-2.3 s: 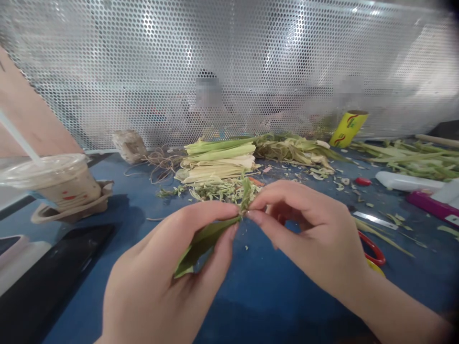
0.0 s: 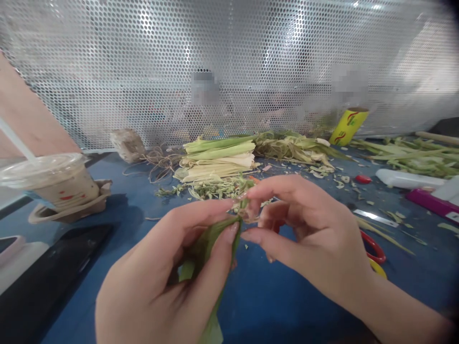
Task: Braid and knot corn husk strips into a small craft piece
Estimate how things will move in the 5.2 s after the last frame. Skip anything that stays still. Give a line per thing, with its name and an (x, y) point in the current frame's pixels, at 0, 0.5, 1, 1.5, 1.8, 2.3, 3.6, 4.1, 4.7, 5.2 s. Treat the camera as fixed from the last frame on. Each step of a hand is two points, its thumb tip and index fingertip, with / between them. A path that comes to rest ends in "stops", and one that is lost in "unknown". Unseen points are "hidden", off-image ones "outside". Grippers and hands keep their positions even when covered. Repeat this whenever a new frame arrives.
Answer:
green corn husk braid: (219, 239) (234, 268) (221, 270) (218, 272) (220, 274) (230, 271) (235, 267) (242, 279) (226, 263) (239, 259)
left hand: (226, 239)/(228, 210) (230, 233)/(245, 220) (231, 211)/(230, 206) (233, 208)/(230, 208) (234, 212)/(232, 212) (236, 213)/(233, 220) (228, 211)/(234, 218) (224, 237)/(257, 252) (219, 201)/(205, 185) (229, 217)/(208, 185)
right hand: (249, 233)/(255, 213) (249, 228)/(260, 232) (240, 231)/(242, 221) (235, 228)/(238, 217) (237, 225)/(227, 218) (237, 220)/(250, 224) (241, 232)/(259, 229) (253, 249)/(261, 239) (240, 235)/(232, 208) (247, 232)/(257, 226)

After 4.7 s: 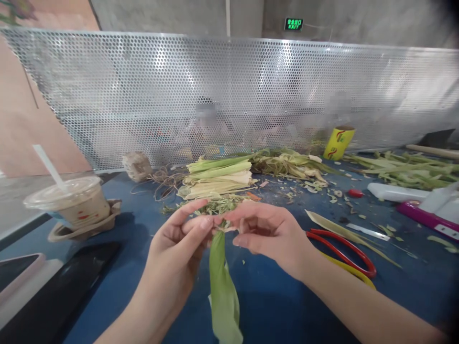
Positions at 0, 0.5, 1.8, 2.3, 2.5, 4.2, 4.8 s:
green corn husk braid: (221, 269) (230, 266) (259, 317) (250, 293) (249, 294) (236, 247) (219, 261)
left hand: (216, 219)/(206, 205) (224, 232)/(208, 206) unknown
right hand: (232, 247)/(225, 224) (237, 244)/(245, 238) (255, 317)/(253, 308) (242, 286)/(248, 286) (244, 283)/(249, 279) (248, 229)/(250, 231) (241, 239)/(245, 241)

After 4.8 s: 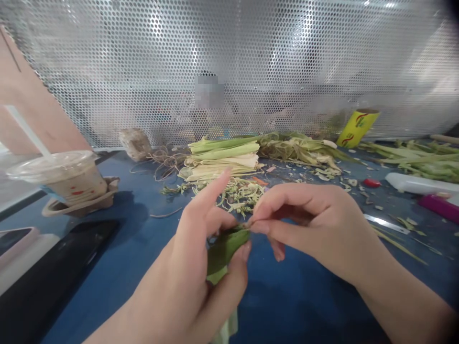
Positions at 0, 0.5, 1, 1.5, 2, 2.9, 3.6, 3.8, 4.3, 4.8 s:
green corn husk braid: (225, 250) (231, 240) (220, 249) (224, 253) (233, 253) (237, 263) (235, 256) (236, 257) (234, 255) (232, 253)
left hand: (234, 255)/(229, 175) (228, 246)/(246, 221) (228, 251)/(247, 244) (236, 244)/(231, 192) (223, 224)/(170, 157) (239, 222)/(210, 171) (229, 209)/(205, 168) (232, 211)/(207, 170) (235, 217)/(201, 166) (230, 212)/(195, 164)
right hand: (252, 225)/(257, 228) (254, 227)/(258, 235) (247, 232)/(235, 220) (244, 230)/(243, 233) (250, 223)/(252, 223) (248, 235)/(265, 230) (252, 226)/(259, 218) (253, 229)/(264, 221) (257, 216)/(265, 219) (256, 216)/(268, 220)

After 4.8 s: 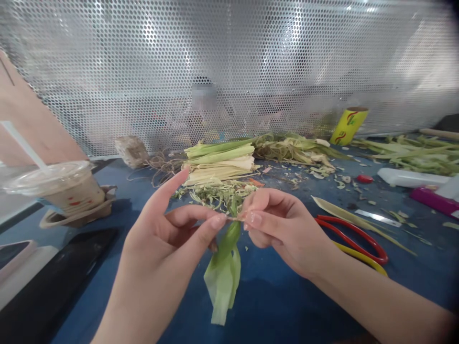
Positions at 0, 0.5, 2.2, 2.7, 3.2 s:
green corn husk braid: (226, 255) (224, 252) (242, 279) (246, 284) (238, 291)
left hand: (223, 216)/(189, 171) (220, 213)/(166, 161) unknown
right hand: (247, 218)/(259, 222) (247, 202)/(246, 214) (257, 280)/(254, 266) (269, 322)/(268, 312) outside/(272, 337)

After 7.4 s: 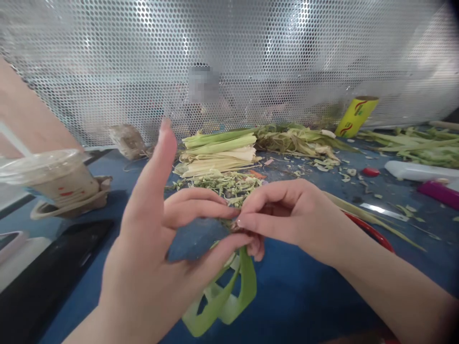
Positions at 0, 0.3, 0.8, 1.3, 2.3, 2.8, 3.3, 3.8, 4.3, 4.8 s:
green corn husk braid: (240, 268) (247, 254) (230, 277) (237, 280) (221, 264) (221, 264) (223, 260) (231, 261) (228, 260) (231, 269)
right hand: (241, 224)/(246, 233) (241, 212)/(243, 222) (259, 232)/(238, 247) (268, 246)/(236, 246) (238, 232)/(219, 217) (244, 234)/(227, 229) (245, 226)/(234, 224) (250, 218)/(244, 227) (250, 227)/(249, 244) (256, 240)/(249, 240)

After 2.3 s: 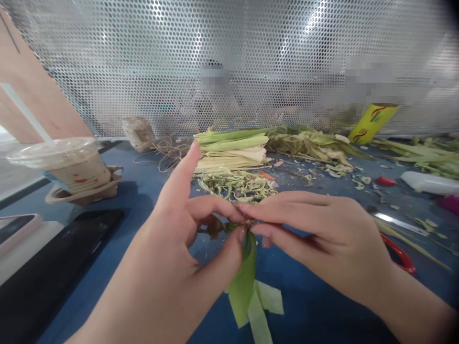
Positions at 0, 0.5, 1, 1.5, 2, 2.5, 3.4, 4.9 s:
green corn husk braid: (246, 263) (246, 263) (246, 259) (252, 261) (255, 259) (265, 269) (259, 269) (265, 267)
left hand: (243, 233)/(202, 146) (242, 228)/(195, 147) (240, 226)/(191, 140) unknown
right hand: (261, 231)/(241, 214) (266, 233)/(248, 227) (265, 226)/(254, 222) (271, 218)/(265, 226) (277, 227)/(273, 244) (286, 241)/(280, 240) (281, 240)/(276, 236) (270, 223)/(278, 225)

